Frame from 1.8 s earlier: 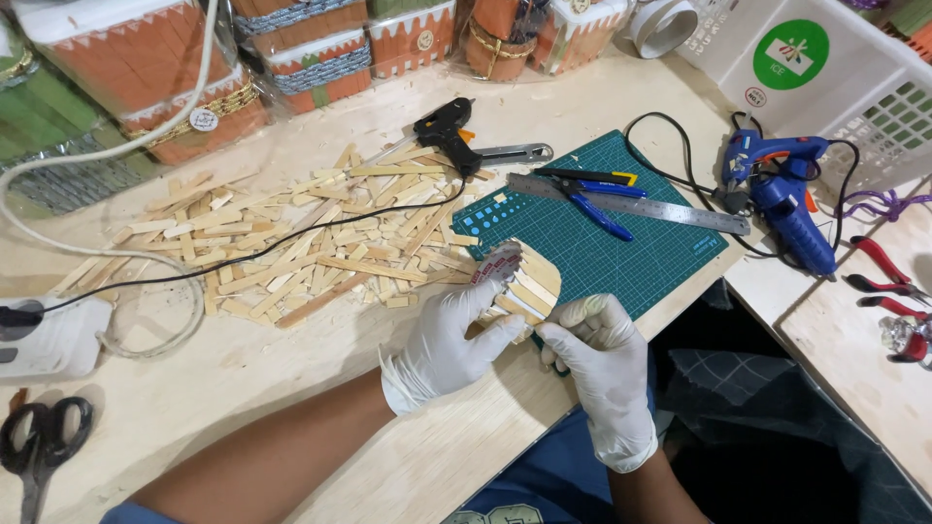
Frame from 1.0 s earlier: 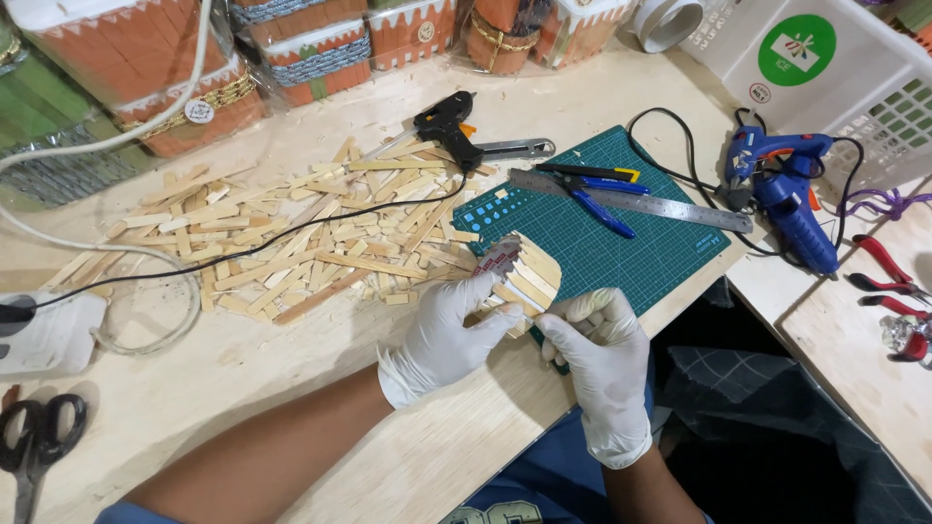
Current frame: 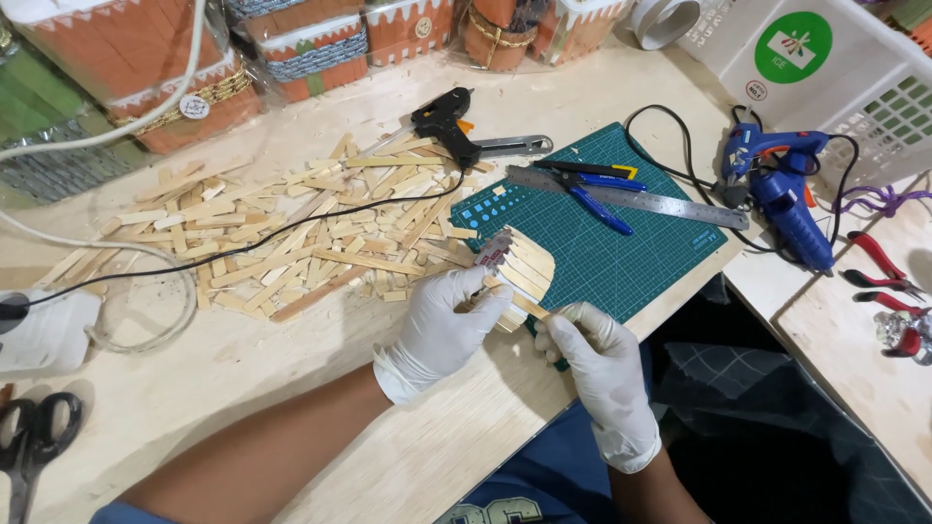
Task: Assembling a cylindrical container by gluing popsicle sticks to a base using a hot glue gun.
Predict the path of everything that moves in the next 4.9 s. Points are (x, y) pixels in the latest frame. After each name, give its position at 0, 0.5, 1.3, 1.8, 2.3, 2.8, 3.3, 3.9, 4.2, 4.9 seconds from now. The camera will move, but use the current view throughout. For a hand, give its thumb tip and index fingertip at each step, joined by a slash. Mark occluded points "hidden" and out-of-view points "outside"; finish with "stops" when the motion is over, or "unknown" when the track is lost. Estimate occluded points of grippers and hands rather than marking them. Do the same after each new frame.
tape roll cylinder covered with popsicle sticks: (515, 271) (516, 270) (513, 268) (489, 243) (480, 241) (472, 236) (493, 240) (502, 252) stops
blue-handled cutting pliers: (593, 192) (593, 192) (593, 192) (590, 185) (613, 192) (684, 209) (541, 344) (541, 336) stops
wooden popsicle stick: (527, 306) (526, 305) (525, 304) (515, 277) (510, 268) (505, 256) (532, 280) (539, 292) stops
left hand: (507, 288)/(508, 287) (502, 292)/(507, 288) (497, 286)/(504, 287) (475, 262)/(486, 251) (471, 257)/(479, 241) (462, 251)/(472, 240) (481, 278)/(489, 287) (491, 287)/(501, 278) (492, 288)/(501, 274) (498, 301)/(497, 262)
right hand: (547, 318)/(541, 322) (545, 318)/(538, 329) (546, 310)/(535, 324) (584, 209)/(616, 169) (592, 214)/(638, 179) (669, 226)/(667, 198) (558, 367)/(516, 339) (554, 363)/(523, 334) (549, 359)/(526, 337) (538, 358)/(524, 341)

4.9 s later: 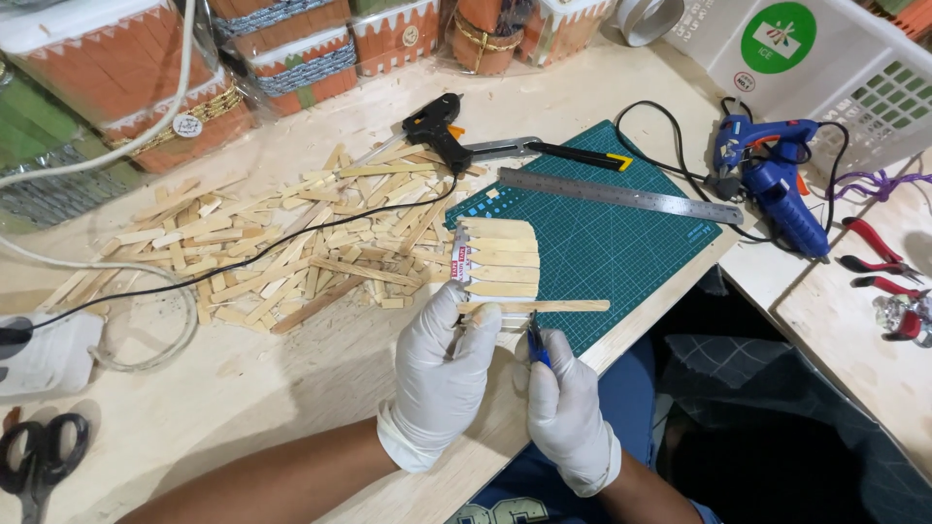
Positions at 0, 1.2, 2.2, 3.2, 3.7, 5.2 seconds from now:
tape roll cylinder covered with popsicle sticks: (497, 265) (501, 272) (478, 247) (595, 218) stops
blue-handled cutting pliers: (537, 344) (539, 346) (572, 368) (767, 368) (531, 348) (478, 319)
wooden popsicle stick: (534, 306) (540, 315) (521, 295) (663, 301) (460, 294) (441, 283)
left hand: (494, 311)/(491, 272) (503, 322)/(504, 284) (470, 295)/(474, 285) (586, 249)/(610, 221) (488, 317)/(517, 306) (420, 307)/(429, 300)
right hand: (538, 364)/(523, 347) (547, 361)/(522, 357) (539, 369)/(534, 352) (709, 342)/(705, 347) (495, 343)/(493, 346) (462, 315)/(461, 303)

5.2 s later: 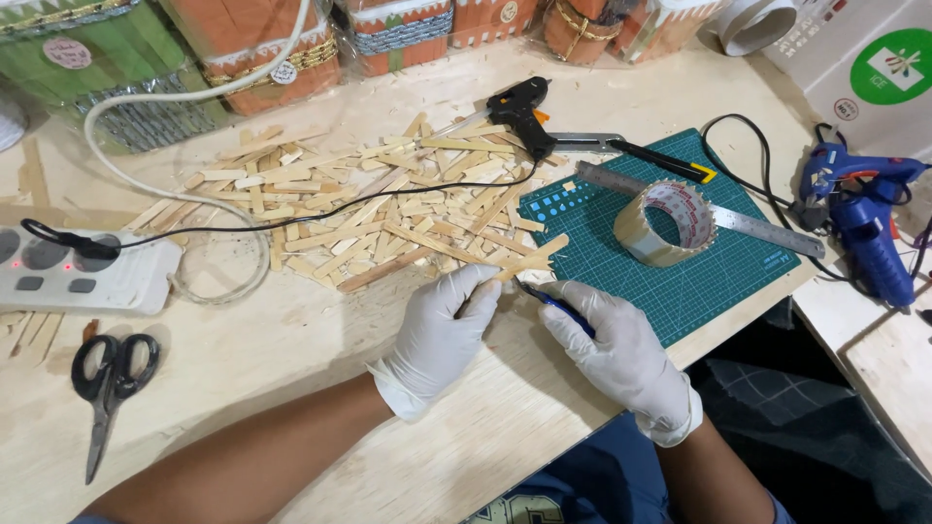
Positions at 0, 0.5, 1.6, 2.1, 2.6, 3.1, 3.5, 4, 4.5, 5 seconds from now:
blue-handled cutting pliers: (562, 307) (559, 308) (557, 309) (546, 296) (538, 292) (540, 289) (558, 189) (546, 209) (532, 295) (533, 242)
wooden popsicle stick: (517, 266) (520, 269) (519, 269) (513, 261) (508, 261) (473, 238) (493, 245) (507, 251) (486, 257) (516, 282)
left hand: (493, 287)/(502, 281) (497, 287)/(508, 279) (500, 281)/(509, 275) (494, 280)/(504, 271) (492, 279)/(497, 266) (460, 262)/(467, 251) (479, 265)/(487, 262) (490, 278)/(488, 268) (468, 269)/(468, 281) (519, 292)/(522, 289)
right hand: (539, 301)/(533, 289) (537, 307)/(534, 296) (538, 309)/(539, 303) (521, 300)/(537, 305) (510, 292)/(535, 299) (507, 303)/(528, 270) (507, 213)/(514, 204) (501, 223)/(505, 226) (491, 271)/(494, 271) (498, 251)/(505, 256)

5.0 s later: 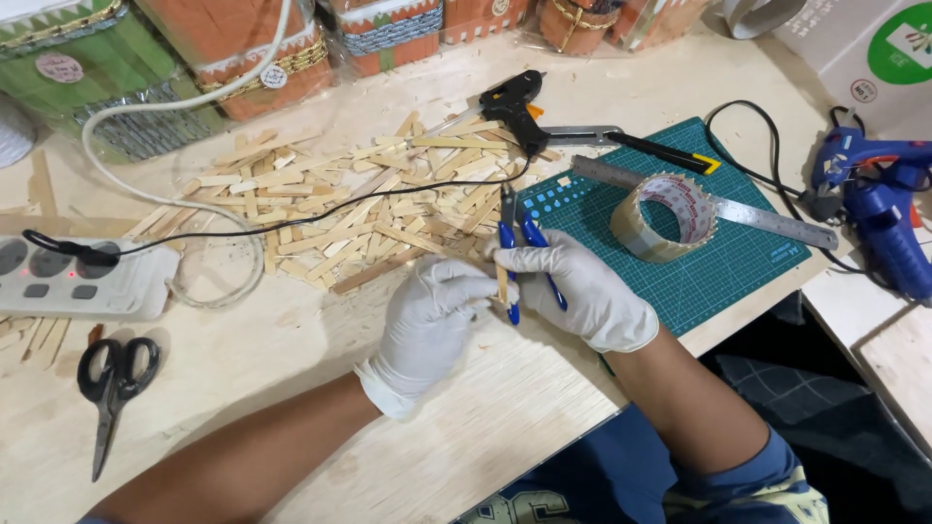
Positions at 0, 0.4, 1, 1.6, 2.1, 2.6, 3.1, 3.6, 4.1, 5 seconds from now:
blue-handled cutting pliers: (518, 240) (678, 170) (558, 217) (536, 231) (541, 226) (538, 232) (539, 229) (521, 236) (491, 254) (486, 255)
wooden popsicle stick: (502, 281) (604, 180) (503, 259) (487, 254) (490, 256) (486, 258) (485, 255) (452, 242) stops
left hand: (504, 292)/(506, 288) (460, 269)/(456, 278) (493, 273)/(486, 247) (489, 268)/(485, 280) (495, 284)/(490, 286) (483, 284)/(477, 304) (460, 260)/(448, 265) (451, 256)/(467, 268) (449, 255)/(464, 267) (446, 256)/(464, 259)
right hand: (483, 250)/(491, 254) (630, 152)/(633, 156) (505, 235)/(515, 218) (496, 241)/(499, 236) (499, 235)/(498, 229) (500, 243)/(500, 231) (499, 239)/(499, 232) (488, 243)/(486, 242) (485, 261)/(483, 258) (479, 259)/(482, 258)

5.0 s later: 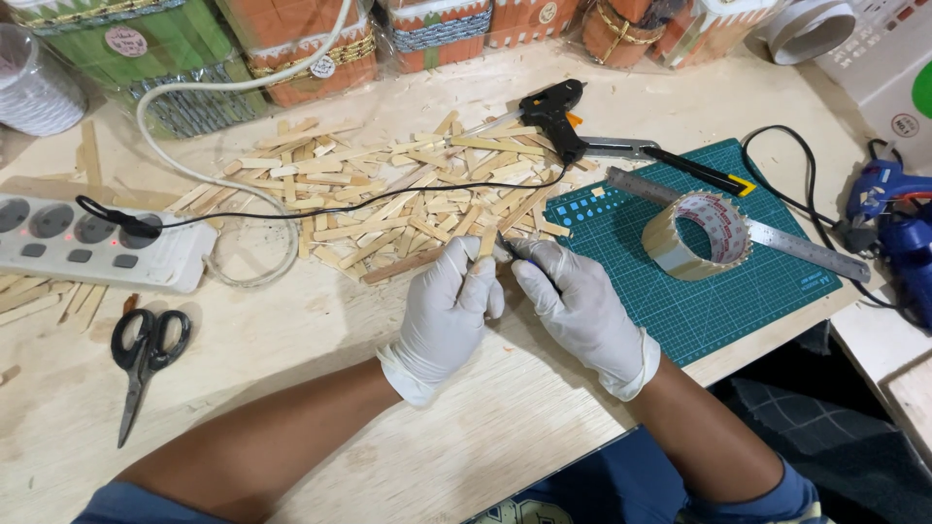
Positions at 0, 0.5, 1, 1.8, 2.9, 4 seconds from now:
wooden popsicle stick: (485, 246) (486, 247) (489, 249) (489, 250) (486, 257) (495, 264)
left hand: (483, 257)/(500, 261) (484, 258)/(501, 264) (485, 261)/(502, 266) (488, 264)/(504, 270) (487, 268)/(501, 284) (496, 277)/(505, 297)
right hand: (516, 262)/(516, 262) (518, 269)/(533, 268) (519, 271)/(536, 266) (512, 267)/(513, 266) (509, 271)/(510, 274) (515, 274)/(520, 283)

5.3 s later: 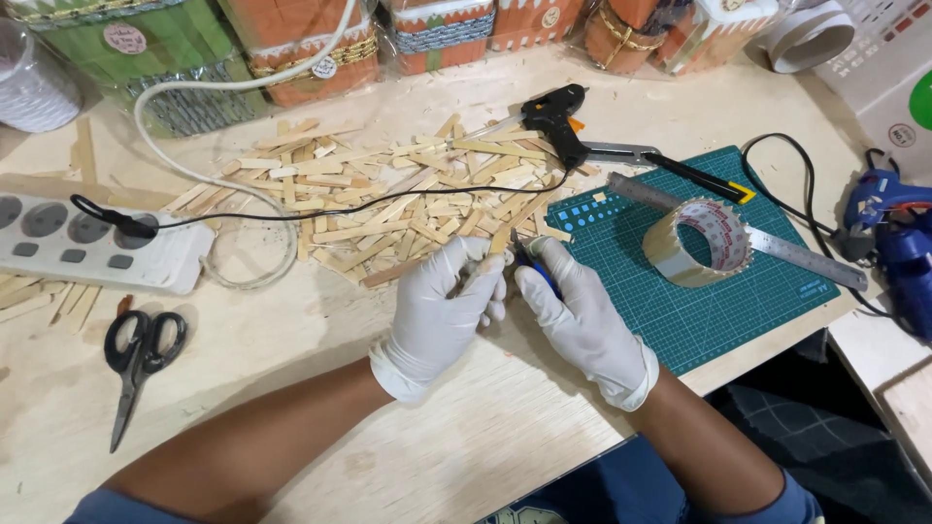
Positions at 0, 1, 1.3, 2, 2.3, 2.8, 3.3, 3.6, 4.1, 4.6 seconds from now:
blue-handled cutting pliers: (534, 266) (523, 259) (522, 265) (532, 269) (531, 271) (531, 273) (534, 280) stops
wooden popsicle stick: (498, 245) (495, 244) (498, 249) (499, 252) (498, 254) (502, 262) (505, 268) (494, 258) (498, 262) (502, 275)
left hand: (501, 260)/(507, 260) (494, 260)/(503, 259) (498, 265)/(504, 263) (499, 267)/(506, 268) (498, 269)/(504, 270) (502, 278)/(507, 274) (502, 282)/(508, 280) (492, 272)/(500, 270) (496, 276)/(501, 274) (496, 285)/(497, 291)
right hand: (522, 268)/(517, 263) (520, 271)/(531, 273) (512, 276)/(524, 276) (520, 274)/(518, 267) (520, 274)/(513, 267) (521, 277)/(523, 285) (518, 281)/(527, 303) (509, 292)/(521, 264) (511, 280)/(513, 277) (519, 284)/(529, 294)

